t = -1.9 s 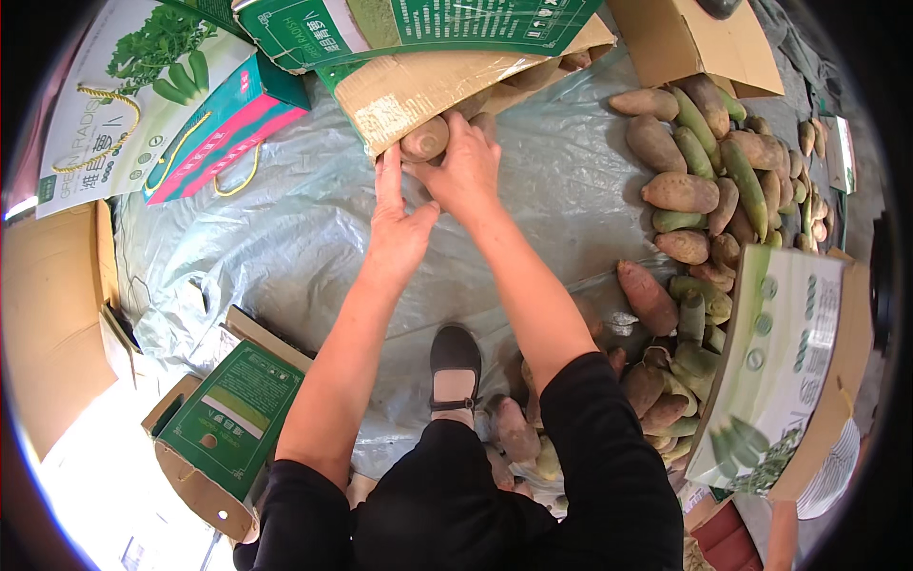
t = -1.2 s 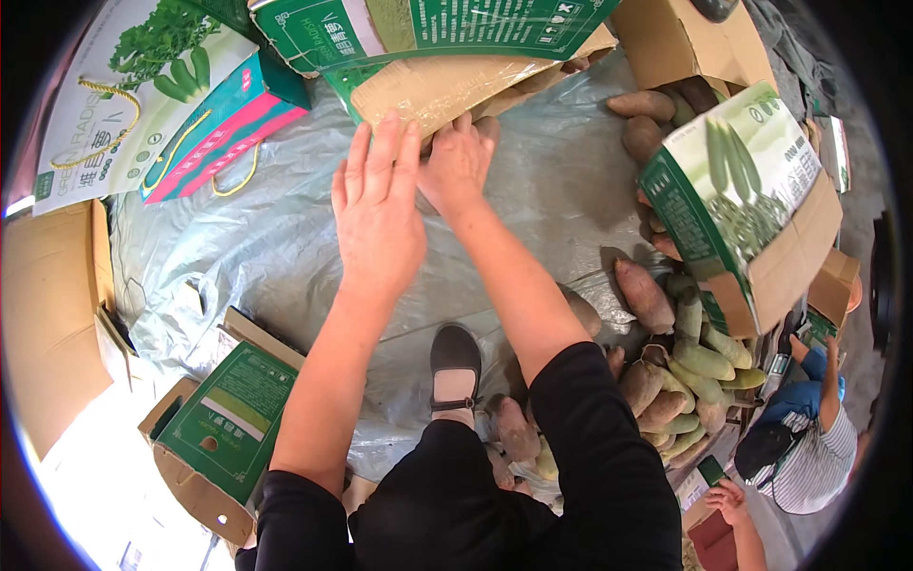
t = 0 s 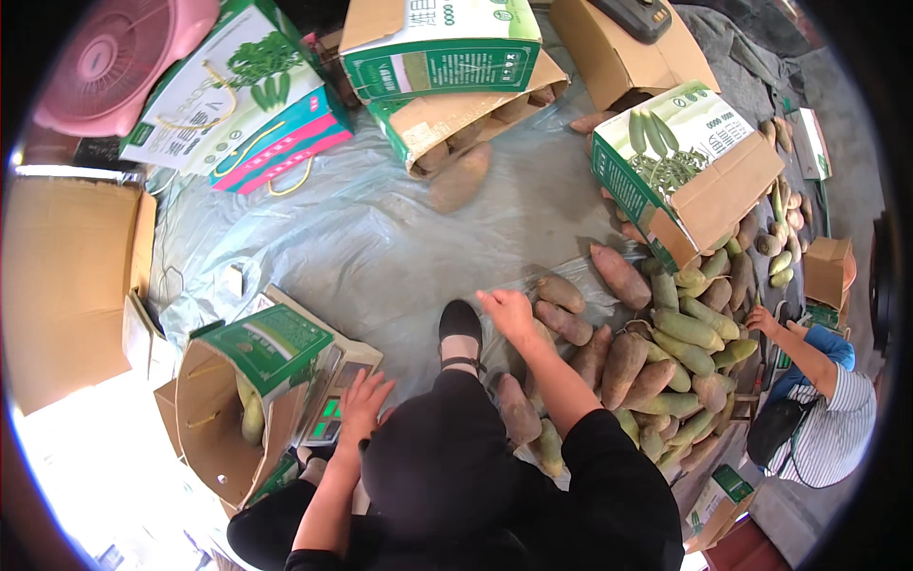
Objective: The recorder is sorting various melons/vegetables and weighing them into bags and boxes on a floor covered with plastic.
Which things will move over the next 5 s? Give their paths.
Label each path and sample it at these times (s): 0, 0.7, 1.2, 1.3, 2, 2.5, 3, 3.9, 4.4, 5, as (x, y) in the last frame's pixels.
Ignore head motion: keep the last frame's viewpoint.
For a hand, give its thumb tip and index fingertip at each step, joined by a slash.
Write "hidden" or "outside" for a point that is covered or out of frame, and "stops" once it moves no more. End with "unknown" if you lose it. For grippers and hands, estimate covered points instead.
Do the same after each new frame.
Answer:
left hand: (387, 412)/(389, 382) (249, 504)/(234, 484) (238, 475)/(225, 451) (235, 468)/(222, 443) (233, 451)/(223, 429) (237, 455)/(226, 436) (238, 463)/(226, 442) (231, 471)/(217, 455) (276, 541)/(266, 534) (226, 462)/(235, 476)
right hand: (484, 296)/(490, 298) (518, 364)/(510, 353) (526, 374)/(527, 369) (533, 383)/(534, 377) (530, 382)/(528, 377) (500, 369)/(511, 372) (213, 402)/(199, 367) (251, 389)/(233, 352) (252, 375)/(236, 341) (260, 332)/(272, 309)

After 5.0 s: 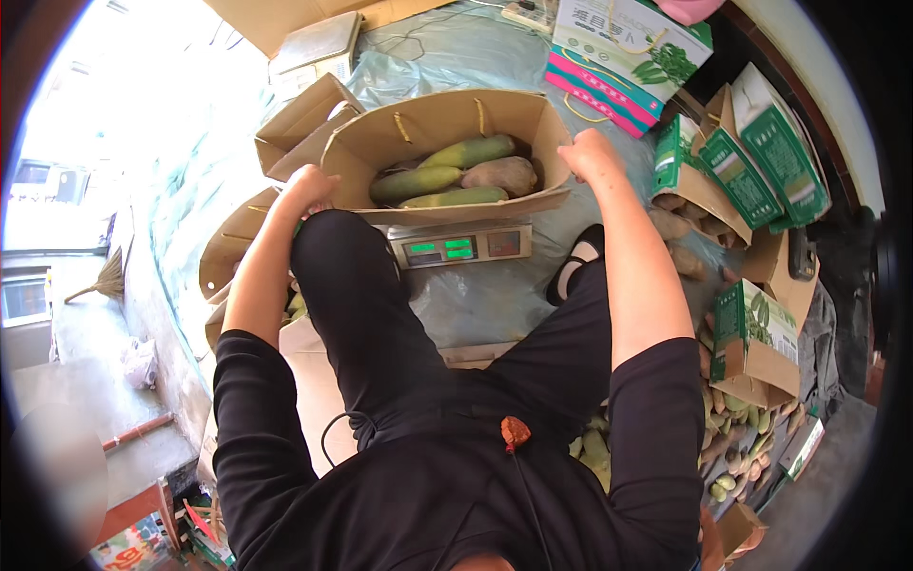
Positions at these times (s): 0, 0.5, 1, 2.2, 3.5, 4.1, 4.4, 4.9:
green and white gift box with yellow handles: (445, 160) (403, 151) (209, 293) (294, 383) hidden hidden hidden hidden
green and white gift box with yellow handles: (753, 343) (753, 343) (753, 343) (753, 343) (753, 349) (692, 326) (659, 322) (708, 320)
left hand: (339, 178)/(321, 196) (294, 165)/(294, 166) (117, 364)/(129, 364) (212, 346)/(214, 344) (409, 184)/(418, 173) (392, 189)/(397, 180) (394, 192)/(403, 180) (401, 197)/(408, 185)
right hand: (560, 152)/(572, 154) (549, 108)/(556, 113) (272, 173)/(291, 159) (307, 332)/(309, 331) (748, 366)/(743, 379) (666, 358)/(669, 358) (659, 343)/(661, 342) (689, 345)/(693, 338)

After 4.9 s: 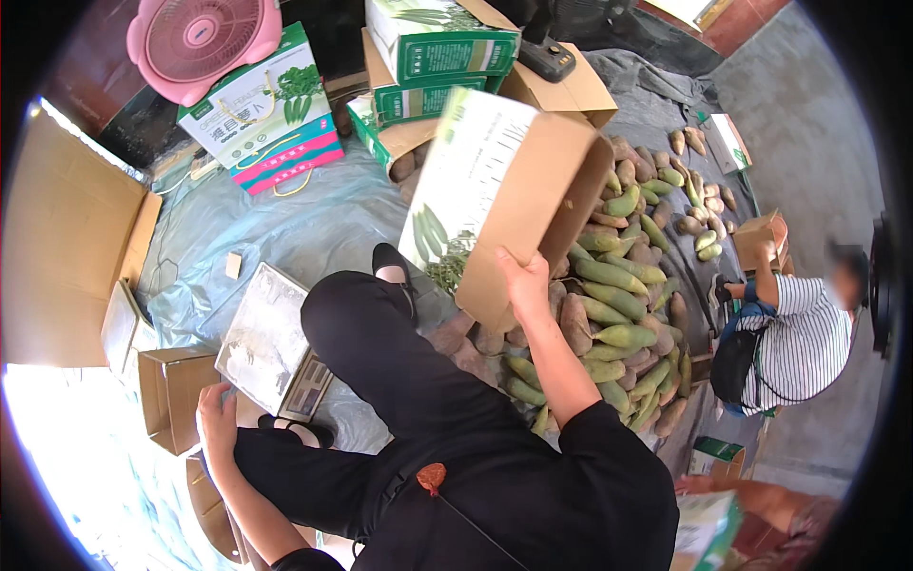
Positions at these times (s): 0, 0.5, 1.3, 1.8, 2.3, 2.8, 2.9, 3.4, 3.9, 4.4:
green and white gift box with yellow handles: (502, 207) (227, 228) (228, 335) (221, 340) (223, 338) (225, 339) (225, 341) (226, 339) (229, 334) (234, 340)
long green radish: hidden hidden (586, 275) (586, 275) (586, 275) (586, 275) (586, 275) (596, 275) (560, 273) (374, 204)
left hand: (229, 401)/(225, 389) (198, 390)/(174, 376) (238, 393)/(234, 385) (238, 399)/(233, 387) (238, 396)/(235, 384) (239, 398)/(237, 386) (239, 398)/(236, 385) (241, 398)/(239, 385) (246, 393)/(238, 380) (251, 405)/(246, 390)
right hand: (497, 250)/(498, 238) (269, 292)/(260, 287) (417, 302)/(414, 296) (450, 339)/(447, 334) (474, 327)/(472, 322) (528, 295)/(526, 288) (537, 294)/(536, 287) (539, 294)/(543, 294) (572, 240)/(572, 252) (385, 139)/(388, 157)

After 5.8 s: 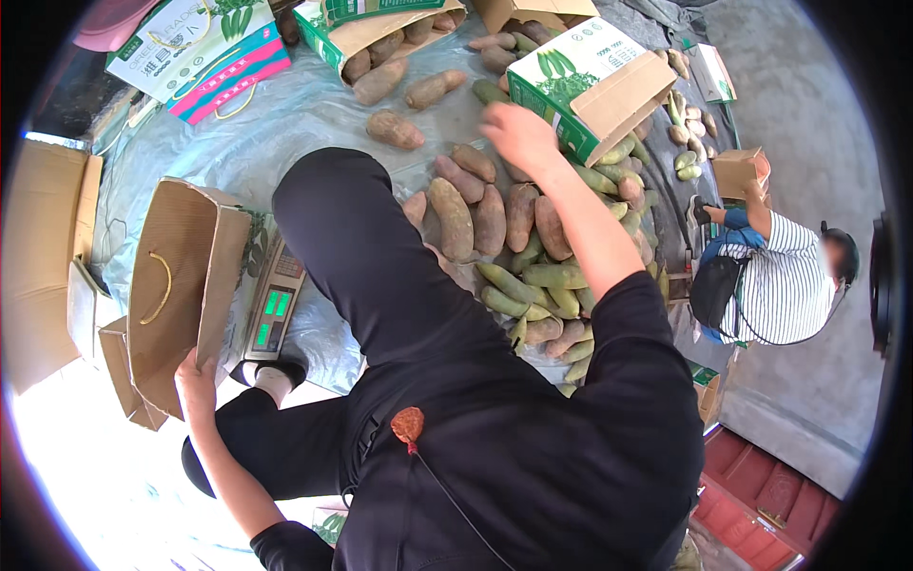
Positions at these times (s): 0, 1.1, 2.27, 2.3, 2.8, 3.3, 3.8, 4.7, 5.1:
green and white gift box with yellow handles: (188, 288) (184, 294) (191, 286) (190, 287) (187, 294) (188, 293) (191, 280) (185, 297) (185, 316)
brown radish: hidden (554, 203) hidden hidden hidden hidden hidden (209, 332) (209, 332)
long green radish: hidden hidden hidden hidden hidden (501, 287) (512, 271) (251, 162) (146, 311)
right hand: (482, 133)/(490, 126) (546, 207)/(569, 190) (157, 356)/(153, 345) (154, 365)/(147, 350) (284, 128)/(281, 108) (455, 217)/(460, 206) (496, 235)/(512, 214) (309, 155)/(295, 74) (165, 302)/(135, 293)

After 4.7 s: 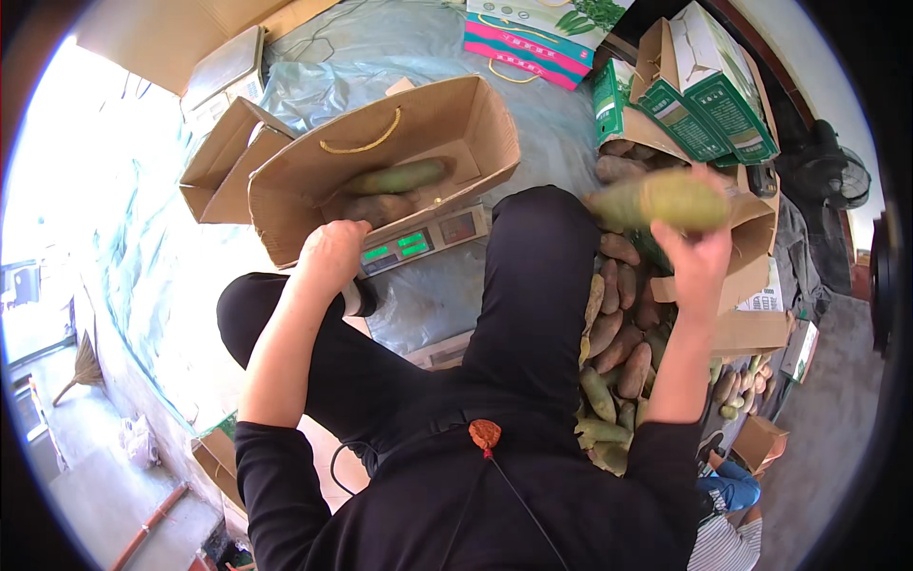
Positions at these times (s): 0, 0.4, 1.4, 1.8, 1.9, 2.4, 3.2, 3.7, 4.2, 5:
green and white gift box with yellow handles: (382, 164) (367, 176) (375, 165) (381, 165) (384, 163) (385, 162) (373, 172) (383, 162) (386, 155) (372, 169)
long green radish: (659, 203) (375, 139) (414, 178) (427, 191) stops
short yellow-green radish: hidden hidden (559, 356) (571, 349) (577, 349) (653, 236) (429, 152) stops
reddish-brown radish: (560, 286) (560, 286) (560, 286) (560, 286) (560, 286) (560, 286) (560, 286) (560, 286) (558, 281) (600, 236)
left hand: (358, 246)/(360, 239) (350, 240)/(352, 230) (346, 239)/(350, 225) (344, 246)/(346, 240) (336, 249)/(337, 246) (330, 253)/(333, 253) (320, 240)/(324, 240) (319, 244)/(317, 239) (326, 245)/(325, 240) (331, 262)/(337, 257)
right hand: (652, 223)/(689, 171) (395, 154)/(379, 115) (579, 337)/(586, 338) (562, 353)/(580, 345) (563, 353)/(582, 343) (652, 251)/(679, 221) (449, 133)/(446, 101) (573, 296)/(578, 289) (551, 282)/(553, 292) (584, 259)/(603, 244)

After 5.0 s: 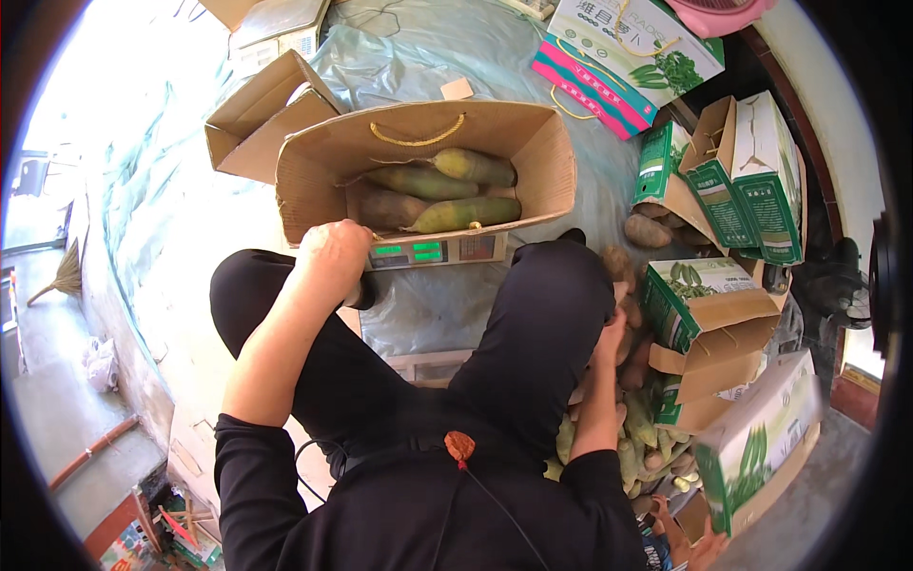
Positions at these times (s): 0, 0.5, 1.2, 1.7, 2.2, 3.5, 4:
green and white gift box with yellow handles: (425, 168) (426, 168) (444, 169) (442, 169) (437, 162) stops
reddish-brown radish: (618, 297) (604, 141) (380, 171) stops
left hand: (354, 252)/(362, 248) (358, 248)/(364, 247) (363, 236)/(366, 236) (357, 224)/(363, 215) (351, 226)/(353, 216) (360, 237)/(363, 229) (357, 241)/(364, 238)
right hand: (596, 315)/(618, 305) (588, 189)/(631, 107) (385, 160)/(397, 160) (659, 228)/(649, 206) (579, 369)/(578, 369) (544, 348)/(541, 340) (566, 372)/(565, 365)

